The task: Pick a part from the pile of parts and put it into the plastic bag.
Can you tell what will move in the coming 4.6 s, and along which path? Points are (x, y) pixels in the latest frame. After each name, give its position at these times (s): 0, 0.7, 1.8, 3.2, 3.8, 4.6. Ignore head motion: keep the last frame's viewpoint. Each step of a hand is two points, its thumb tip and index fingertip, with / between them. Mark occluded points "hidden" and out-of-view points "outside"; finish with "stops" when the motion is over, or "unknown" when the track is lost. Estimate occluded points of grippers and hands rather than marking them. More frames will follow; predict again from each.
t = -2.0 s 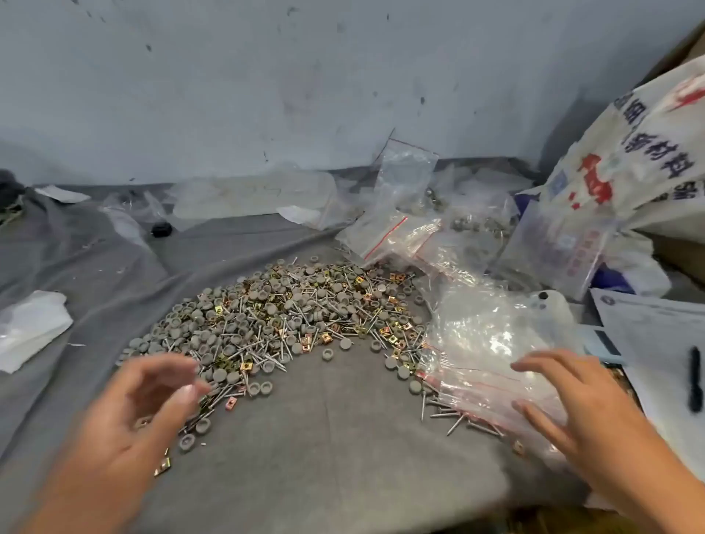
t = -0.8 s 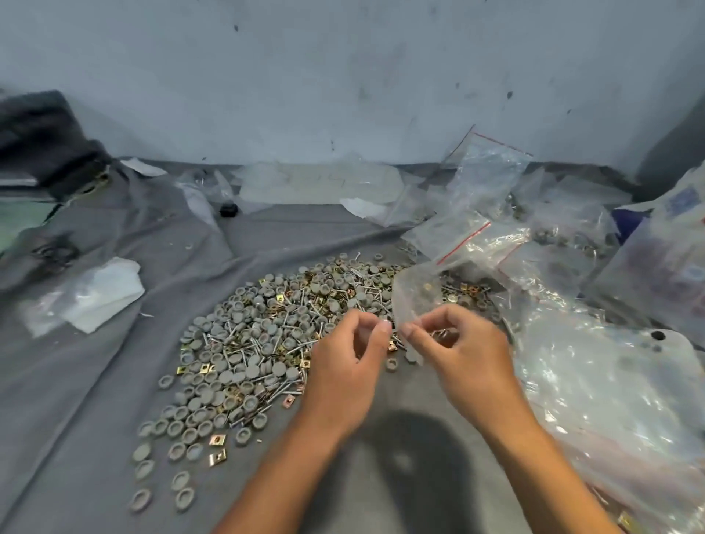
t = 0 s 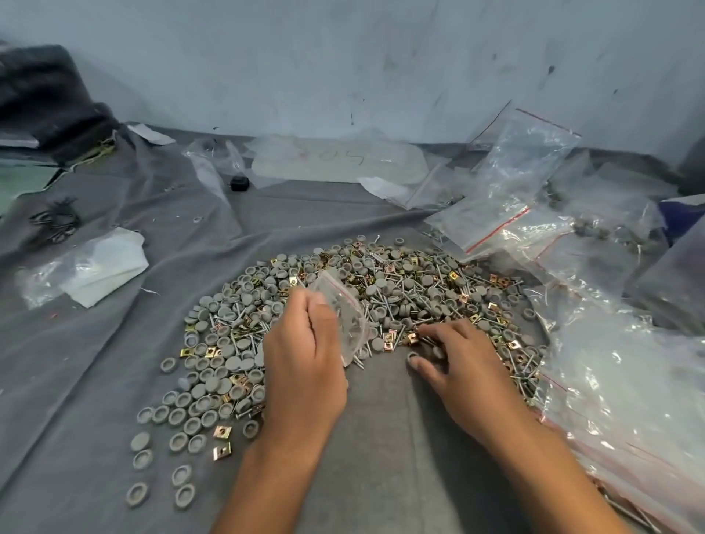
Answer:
small clear zip bag with red strip: (342, 314) (353, 289) (390, 354) (348, 333) (351, 338) (342, 330)
gray plastic cap: (414, 359) (422, 327) hidden hidden hidden hidden
left hand: (317, 291)/(337, 326) (330, 300)/(339, 292) (410, 371)/(416, 327) (361, 346)/(358, 304) (368, 347)/(362, 303) (355, 339)/(349, 293)
right hand: (411, 353)/(414, 326) (418, 332)/(416, 327) (391, 345)/(398, 328) (376, 348)/(375, 332) (367, 339)/(358, 315) (364, 340)/(368, 327)

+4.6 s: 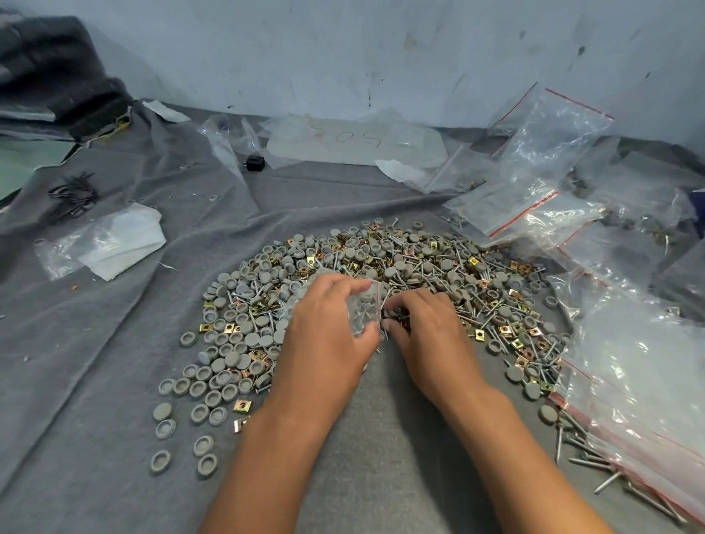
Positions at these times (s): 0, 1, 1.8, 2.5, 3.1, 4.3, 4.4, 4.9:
small clear zip bag with red strip: (365, 307) (368, 313) (337, 290) (348, 308) (365, 313) (357, 300) stops
left hand: (377, 317)/(373, 270) (387, 322)/(380, 280) (342, 294)/(344, 257) (356, 319)/(357, 281) (379, 323)/(380, 279) (375, 308)/(369, 266) stops
right hand: (384, 320)/(388, 307) (379, 301)/(371, 281) (381, 339)/(384, 320) (389, 340)/(389, 336) (397, 312)/(394, 302) (384, 334)/(390, 331) (391, 327)/(396, 325) (391, 321)/(396, 319)

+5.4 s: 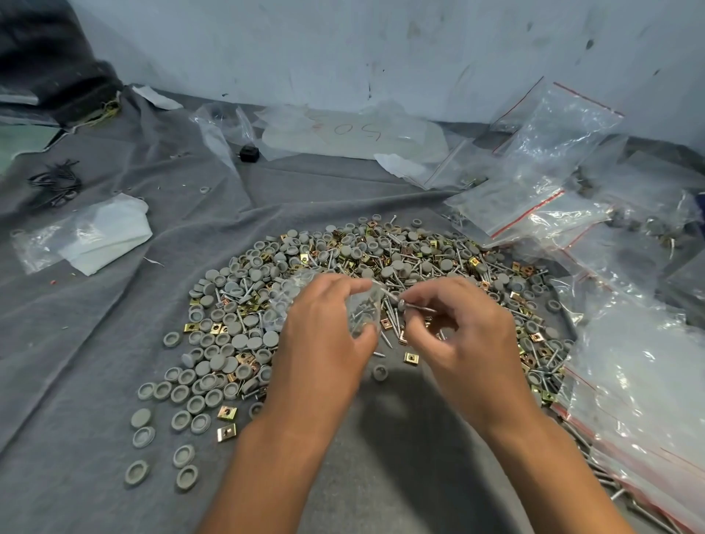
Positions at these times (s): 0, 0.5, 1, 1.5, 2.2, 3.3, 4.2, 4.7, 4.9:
small clear zip bag with red strip: (362, 308) (372, 315) (363, 299) (364, 295) (365, 299) (370, 313) (373, 306) (382, 321) (375, 321)
silver screw: (416, 307) (390, 312) hidden hidden hidden hidden hidden hidden hidden
left hand: (381, 319)/(378, 273) (389, 328)/(389, 278) (380, 305)/(375, 261) (355, 307)/(371, 258) (363, 312)/(377, 265) (385, 325)/(389, 278) (380, 313)/(384, 270) (402, 331)/(405, 286) (397, 329)/(401, 283)
right hand: (409, 314)/(402, 301) (397, 316)/(398, 308) (412, 313)/(412, 301) (399, 323)/(404, 320) (396, 327)/(403, 328) (382, 310)/(383, 292) (410, 338)/(406, 341) (397, 315)/(396, 297) (388, 323)/(389, 305)

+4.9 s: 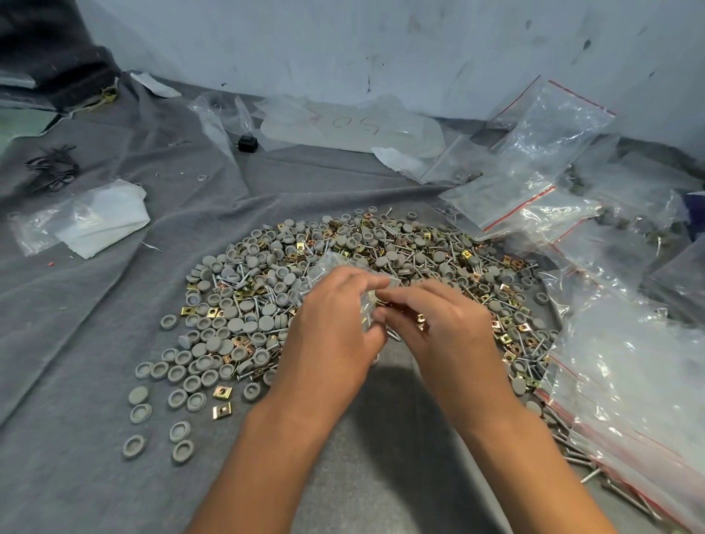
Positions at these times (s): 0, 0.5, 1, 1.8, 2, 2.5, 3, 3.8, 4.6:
small clear zip bag with red strip: (367, 306) (361, 306) (335, 277) (360, 276) (281, 236) (334, 279) (338, 279) (354, 304) (358, 296)
left hand: (388, 314)/(393, 270) (394, 309)/(392, 296) (389, 313)/(384, 312) (352, 282)/(371, 242) (248, 229)/(255, 191) (312, 271)/(343, 267) (339, 279)/(348, 254) (374, 317)/(373, 271) (374, 304)/(371, 256)
right hand: (379, 308)/(381, 291) (384, 295)/(386, 304) (380, 304)/(379, 298) (397, 287)/(396, 276) (378, 331)/(368, 304) (384, 321)/(371, 302) (387, 327)/(370, 326) (367, 302)/(360, 289) (424, 323)/(415, 306)

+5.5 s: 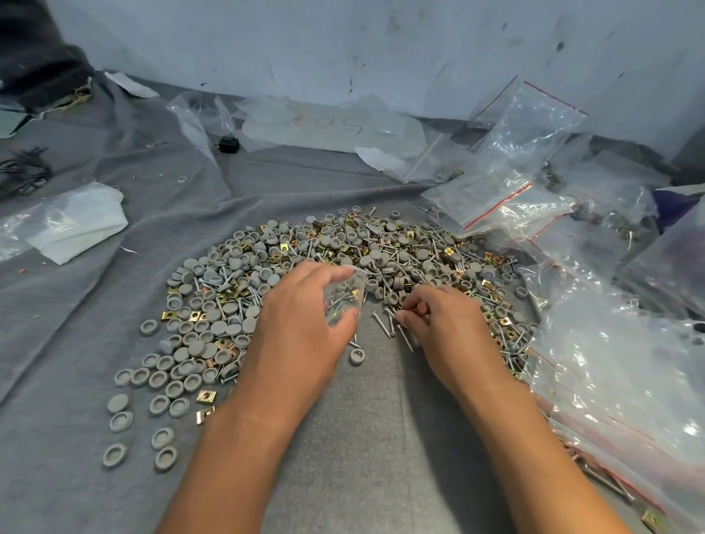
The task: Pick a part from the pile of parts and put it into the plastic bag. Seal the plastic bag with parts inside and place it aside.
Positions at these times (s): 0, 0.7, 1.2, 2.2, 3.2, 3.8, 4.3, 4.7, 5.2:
small clear zip bag with red strip: (345, 295) (346, 305) (349, 303) (371, 322) (381, 325) (384, 328) (455, 161) (479, 198) (479, 198)
left hand: (363, 306)/(358, 259) (365, 313)/(362, 268) (363, 316)/(366, 270) (364, 290)/(345, 245) (377, 288)/(366, 254) (377, 304)/(361, 269) (371, 250)/(338, 217) (351, 262)/(336, 226) (401, 297)/(393, 273)
right hand: (396, 308)/(401, 308) (361, 301)/(360, 281) (350, 309)/(358, 277) (429, 273)/(450, 251) (412, 290)/(440, 246) (427, 302)/(440, 255) (483, 97)/(489, 88) (557, 221)/(563, 214) (617, 350)/(610, 351)

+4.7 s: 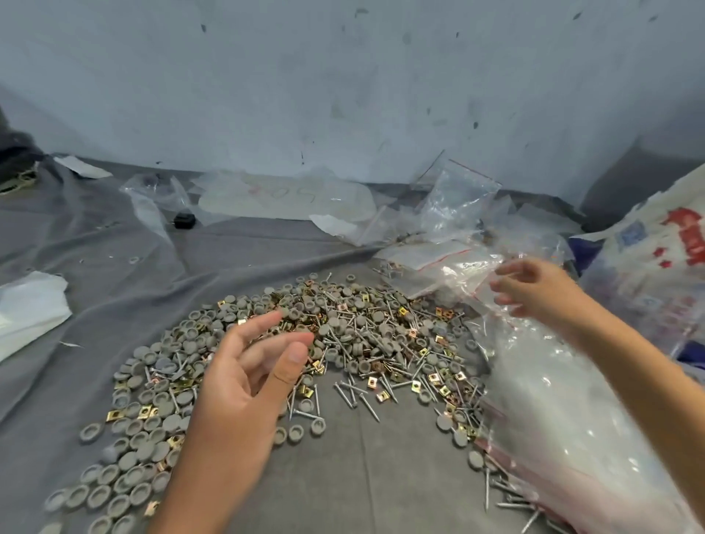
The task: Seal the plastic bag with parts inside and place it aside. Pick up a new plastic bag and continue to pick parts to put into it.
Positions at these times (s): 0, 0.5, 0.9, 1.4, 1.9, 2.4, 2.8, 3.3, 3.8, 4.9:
small clear zip bag with red strip: hidden (553, 405) (423, 338) (342, 363) (332, 383) (305, 346) (139, 316) (179, 332) (219, 349) (255, 367)
left hand: (301, 355)/(287, 315) (352, 380)/(344, 355) (380, 300)/(382, 318) (337, 354)/(334, 364) (330, 366)/(316, 358) (252, 329)/(257, 339) (109, 327)/(132, 315) (174, 345)/(195, 342) (228, 369)/(239, 349) (267, 395)/(265, 345)
right hand: (488, 282)/(493, 275) (554, 399)/(549, 400) (447, 311)/(420, 319) (347, 351)/(340, 353) (340, 351)/(330, 365) (331, 379)/(322, 403) (204, 407)/(199, 385) (226, 427)/(219, 428) (294, 369)/(296, 365) (264, 371)/(254, 355)

